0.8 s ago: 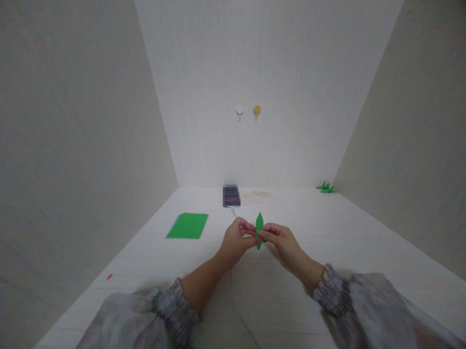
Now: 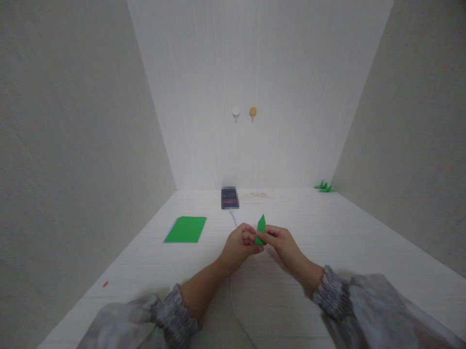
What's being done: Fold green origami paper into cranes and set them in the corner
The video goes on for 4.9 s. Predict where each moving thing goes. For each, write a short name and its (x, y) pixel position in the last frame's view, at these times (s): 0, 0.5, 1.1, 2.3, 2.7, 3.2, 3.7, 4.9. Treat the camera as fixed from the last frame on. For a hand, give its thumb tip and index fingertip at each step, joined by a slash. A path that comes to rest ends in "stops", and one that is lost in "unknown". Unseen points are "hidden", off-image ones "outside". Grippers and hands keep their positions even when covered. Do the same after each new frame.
green origami paper crane: (261, 232) (264, 231) (267, 223) (254, 241) (254, 241) (253, 234) (254, 232) (251, 233)
left hand: (266, 250)/(255, 235) (266, 250)/(256, 235) (260, 247)/(252, 236) (254, 232)/(256, 232) (254, 234)/(257, 229) (255, 239)/(254, 228) (256, 239)/(256, 231) (252, 228)/(251, 234)
right hand: (258, 233)/(257, 238) (261, 232)/(264, 240) (265, 224)/(268, 233) (259, 242)/(250, 239) (259, 243)/(251, 240) (256, 241)/(253, 241) (256, 239)/(263, 238) (251, 241)/(253, 248)

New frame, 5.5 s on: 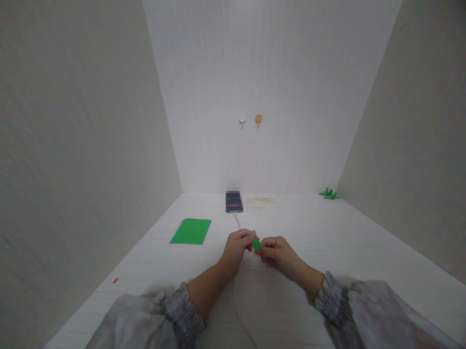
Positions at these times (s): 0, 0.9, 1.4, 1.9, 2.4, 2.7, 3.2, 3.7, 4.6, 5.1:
green origami paper crane: (256, 244) (257, 241) (258, 236) (257, 241) (256, 242) (255, 243) (257, 239) (256, 238) (259, 232) (258, 232)
left hand: (256, 231)/(257, 242) (261, 236)/(258, 247) (261, 235)/(258, 245) (260, 234)/(256, 246) (257, 230)/(259, 238) (253, 226)/(256, 238) (251, 224)/(256, 234) (260, 237)/(254, 244) stops
right hand: (257, 251)/(261, 256) (258, 249)/(259, 255) (260, 247)/(263, 253) (257, 249)/(261, 256) (258, 250)/(262, 256) (257, 251)/(261, 256) (259, 248)/(263, 255) (256, 245)/(263, 254) (259, 239)/(261, 238) (258, 243)/(260, 238)

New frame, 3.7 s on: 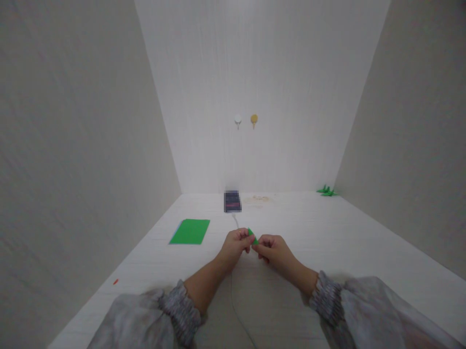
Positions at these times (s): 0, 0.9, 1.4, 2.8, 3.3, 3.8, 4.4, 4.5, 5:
left hand: (256, 236)/(252, 243) (260, 238)/(254, 235) (258, 237)/(253, 236) (259, 240)/(257, 234) (256, 238)/(253, 234) (257, 238)/(253, 236) stops
right hand: (253, 245)/(260, 254) (256, 239)/(258, 237) (255, 243)/(257, 238) (257, 241)/(258, 241) (257, 240)/(260, 239) (258, 240)/(257, 233) stops

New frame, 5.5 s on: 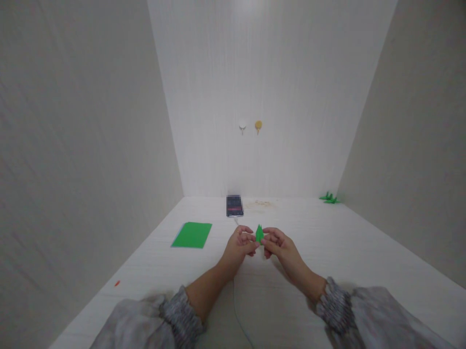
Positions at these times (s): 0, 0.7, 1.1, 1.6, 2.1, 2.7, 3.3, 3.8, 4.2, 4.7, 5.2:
green origami paper crane: (259, 235) (259, 235) (260, 236) (261, 240) (260, 242) (261, 244) (261, 246) (259, 244) (261, 249) stops
left hand: (259, 243)/(252, 234) (259, 244)/(254, 235) (261, 245)/(257, 239) (259, 244)/(258, 242) (262, 246)/(253, 238) (263, 246)/(252, 236) (261, 245)/(249, 233) (263, 248)/(262, 245) (264, 252)/(262, 251) stops
right hand: (263, 240)/(264, 234) (263, 242)/(264, 237) (264, 244)/(263, 242) (265, 244)/(264, 244) (263, 246)/(267, 242) (262, 244)/(267, 235) (263, 246)/(270, 233) (262, 245)/(263, 241) (261, 243)/(264, 250) (263, 243)/(265, 251) (262, 241)/(263, 248)

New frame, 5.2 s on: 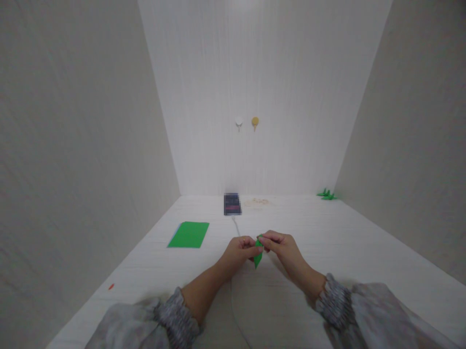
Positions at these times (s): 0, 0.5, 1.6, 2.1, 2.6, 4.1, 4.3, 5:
green origami paper crane: (258, 250) (257, 253) (256, 254) (257, 263) (259, 258) (259, 243) (261, 243) (257, 239)
left hand: (263, 249)/(258, 252) (263, 250)/(259, 253) (263, 251)/(255, 253) (264, 255)/(254, 256) (266, 258)/(254, 257) (262, 251)/(256, 247) (263, 249)/(257, 247) (257, 240)/(254, 244)

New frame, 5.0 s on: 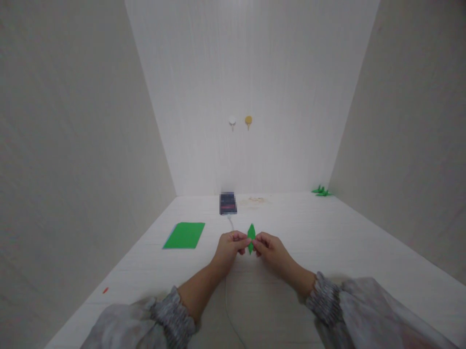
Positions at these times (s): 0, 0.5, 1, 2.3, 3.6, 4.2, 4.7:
left hand: (251, 239)/(248, 242) (253, 240)/(249, 243) (249, 235)/(249, 232) (253, 245)/(246, 235) (254, 243)/(249, 242) (256, 244)/(246, 239) (254, 241)/(245, 238)
right hand: (253, 240)/(256, 249) (255, 241)/(257, 250) (256, 237)/(260, 244) (255, 243)/(257, 237) (257, 246)/(253, 246) (255, 243)/(257, 241) (257, 243)/(259, 243)

